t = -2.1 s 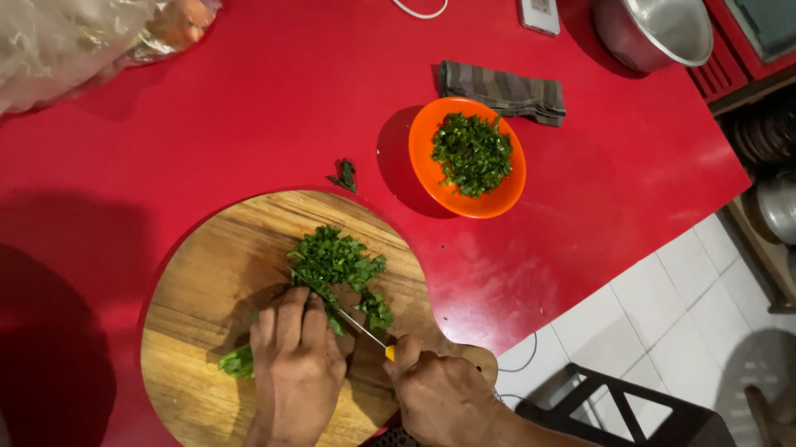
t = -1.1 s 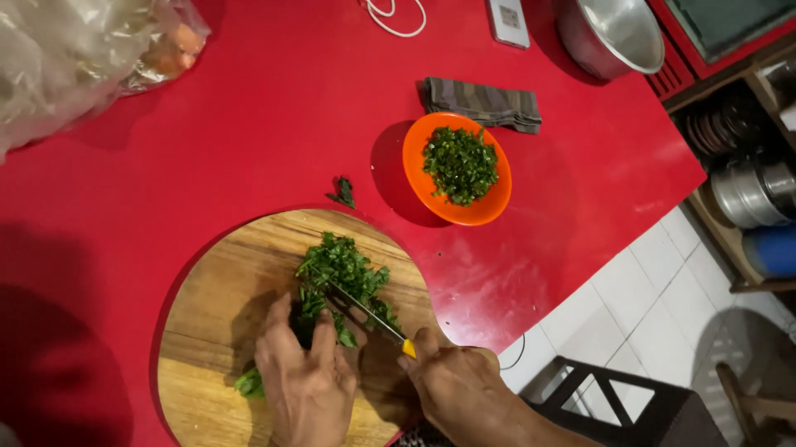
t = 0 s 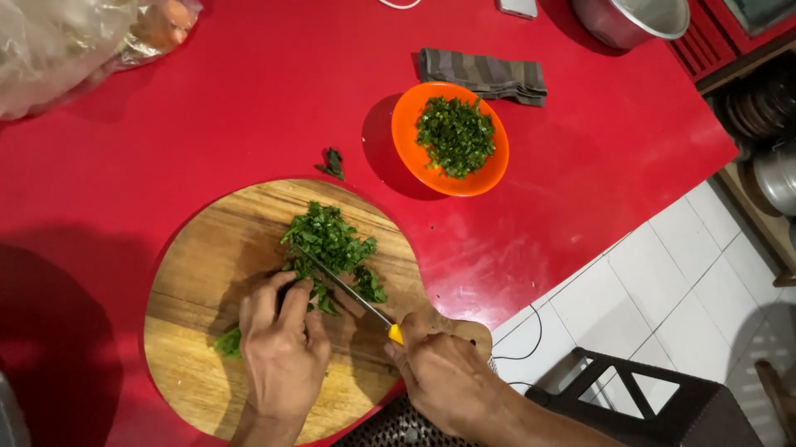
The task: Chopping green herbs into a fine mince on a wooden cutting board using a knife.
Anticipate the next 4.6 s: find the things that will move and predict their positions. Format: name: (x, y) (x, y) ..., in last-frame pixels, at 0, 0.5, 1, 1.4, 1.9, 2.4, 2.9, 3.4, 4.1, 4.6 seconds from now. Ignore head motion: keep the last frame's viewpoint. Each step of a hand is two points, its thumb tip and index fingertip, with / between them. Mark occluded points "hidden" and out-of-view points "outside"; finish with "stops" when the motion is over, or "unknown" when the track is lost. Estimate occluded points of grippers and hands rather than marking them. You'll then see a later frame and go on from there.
yellow-handled knife: (376, 314) (364, 325) (341, 309) (383, 330) (358, 307) (358, 307) (358, 307) (361, 305) (373, 304) (377, 311)
bunch of green herbs: (286, 304) (283, 306) (282, 306) (287, 309) (281, 306) (281, 323) (272, 317) (278, 305) (290, 311) (279, 314)
left hand: (301, 315)/(311, 287) (301, 315)/(308, 291) (301, 310)/(305, 296) (307, 308)/(305, 287) (300, 302)/(304, 286) (288, 301)/(308, 308) (293, 299)/(305, 301) (319, 296)/(307, 281) (333, 311)/(311, 293) (309, 316)/(307, 290)
right hand: (389, 348)/(417, 327) (380, 358)/(397, 337) (376, 349)/(376, 348) (424, 373)/(403, 361) (356, 225)/(351, 222) (101, 79)/(82, 89) (130, 4)/outside (390, 345)/(394, 326) (386, 334)/(392, 313) (398, 342)/(393, 321)

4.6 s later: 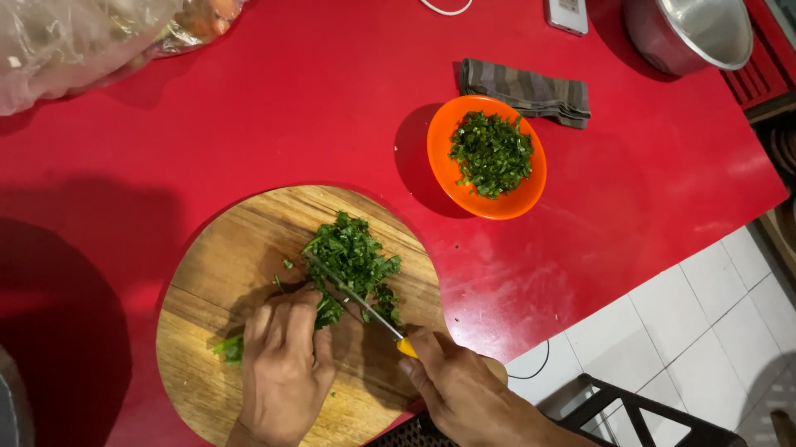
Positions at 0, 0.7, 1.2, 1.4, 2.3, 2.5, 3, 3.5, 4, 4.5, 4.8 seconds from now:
yellow-handled knife: (387, 327) (388, 339) hidden hidden (387, 345) (383, 351) (378, 352) (363, 339) (379, 343) (372, 346) (361, 338)
bunch of green herbs: (286, 323) (283, 323) (288, 319) (286, 316) (282, 323) (281, 328) (277, 328) (276, 334) stops
left hand: (317, 327)/(318, 301) (315, 318)/(313, 296) (323, 316)/(316, 294) (325, 313)/(317, 289) (345, 312)/(314, 292) (314, 321)/(316, 298) (306, 333)/(315, 317) (312, 348)/(315, 305) (319, 323)/(314, 310) (306, 324)/(311, 311) (310, 329)/(312, 317)
right hand: (407, 365)/(404, 341) (440, 396)/(423, 364) (368, 349)/(346, 312) (346, 340)/(342, 304) (405, 379)/(416, 355) (399, 386)/(411, 359) (393, 382)/(415, 366) (402, 379)/(393, 367) (388, 374)/(407, 378) (386, 384)/(400, 359) (406, 385)/(395, 385)

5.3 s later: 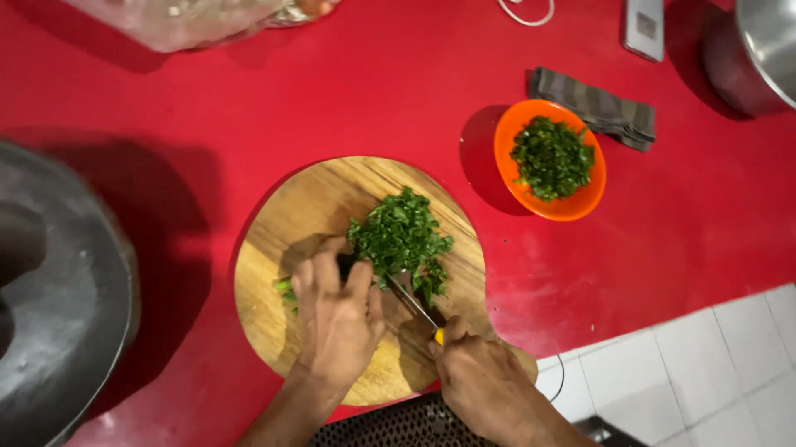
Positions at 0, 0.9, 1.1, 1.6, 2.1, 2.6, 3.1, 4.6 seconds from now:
yellow-handled knife: (424, 317) (435, 305) (438, 298) (421, 311) (407, 306) (428, 312) (419, 319) (433, 304)
bunch of green herbs: (328, 279) (342, 288) (335, 291) (329, 296) (327, 295) (332, 304) (328, 302) (332, 294)
left hand: (368, 292)/(365, 274) (406, 282)/(377, 268) (372, 292)/(371, 277) (369, 294)/(368, 275) (368, 294)/(367, 280) (390, 285)/(370, 281) (365, 285)/(364, 282) (365, 301)/(370, 265)
right hand: (434, 349)/(450, 361) (460, 327)/(471, 319) (458, 324)/(467, 310) (434, 338)/(450, 336) (444, 350)/(440, 358) (438, 341)/(458, 345) (431, 348)/(442, 333) (451, 341)/(456, 336)

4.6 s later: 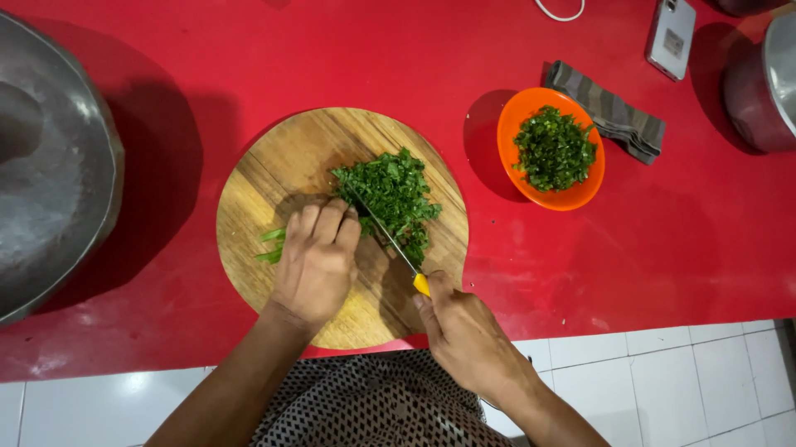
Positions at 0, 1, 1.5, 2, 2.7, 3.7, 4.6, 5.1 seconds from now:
yellow-handled knife: (408, 263) (397, 277) (386, 265) (403, 286) (384, 273) (411, 262) (414, 274) (410, 270)
left hand: (343, 250)/(353, 214) (342, 235)/(346, 237) (339, 228)/(345, 230) (340, 227)/(345, 225) (329, 255)/(335, 242) (337, 265)/(346, 235) (343, 255)/(345, 247) (376, 256)/(350, 230)
right hand: (419, 301)/(425, 299) (404, 308)/(426, 298) (388, 289)/(407, 287) (415, 315)/(432, 328) (387, 295)/(400, 309) (419, 293)/(417, 285) (422, 311)/(428, 300) (420, 303)/(426, 297)

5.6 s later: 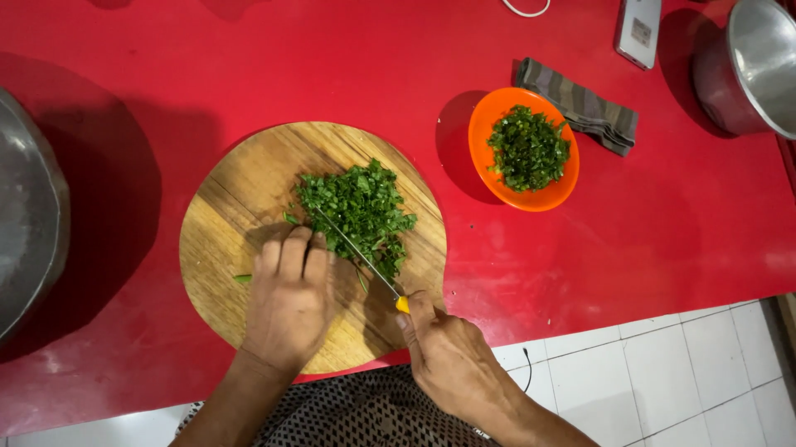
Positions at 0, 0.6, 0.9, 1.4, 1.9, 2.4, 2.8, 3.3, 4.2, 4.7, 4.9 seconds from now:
yellow-handled knife: (389, 287) (379, 287) (358, 265) (386, 289) (356, 274) (399, 289) (407, 283) (398, 286) (354, 270) (371, 287) (367, 292)
left hand: (326, 262)/(320, 242) (319, 266)/(324, 250) (323, 258)/(323, 239) (314, 244)/(317, 245) (312, 244)/(316, 256) (330, 252)/(320, 245) (384, 285)/(317, 244) (324, 257)/(324, 249) (307, 260)/(313, 260) (334, 262)/(316, 246) (329, 259)/(318, 253)
right hand: (402, 326)/(407, 308) (390, 325)/(407, 309) (366, 291)/(388, 298) (394, 320)/(408, 316) (368, 301)/(384, 313) (407, 317)/(420, 321) (415, 312)/(424, 314) (405, 315)/(423, 324) (364, 297)/(384, 303) (382, 318)/(401, 331) (375, 317)/(398, 321)

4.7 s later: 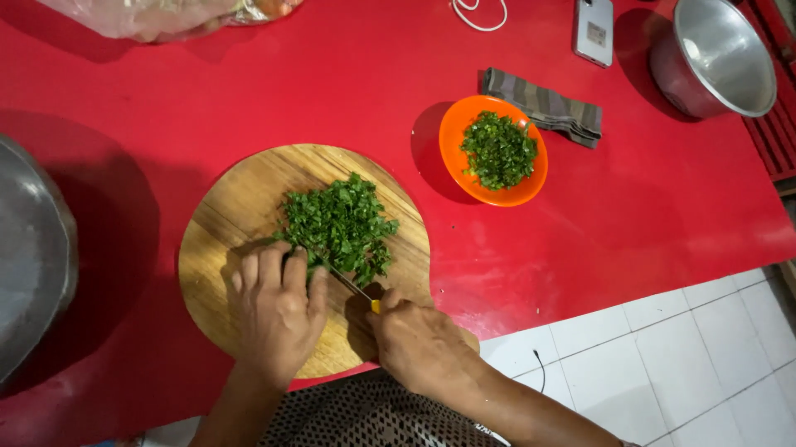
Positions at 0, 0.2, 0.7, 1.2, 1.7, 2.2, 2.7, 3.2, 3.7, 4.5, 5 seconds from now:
left hand: (322, 269)/(304, 257) (317, 268)/(306, 263) (300, 277)/(312, 264) (301, 276)/(308, 262) (291, 281)/(305, 270) (317, 281)/(308, 278) (291, 269)/(300, 253) (317, 274)/(309, 280) (303, 267)/(306, 276) (307, 283)/(306, 275) (298, 267)/(304, 271)
right hand: (373, 320)/(393, 331) (367, 320)/(389, 322) (382, 324)/(405, 331) (369, 323)/(386, 322) (369, 319)/(391, 319) (363, 322)/(388, 321) (368, 320)/(386, 310) (370, 317)/(392, 316) (367, 326)/(387, 323) (376, 320)/(397, 308) (364, 325)/(388, 332)

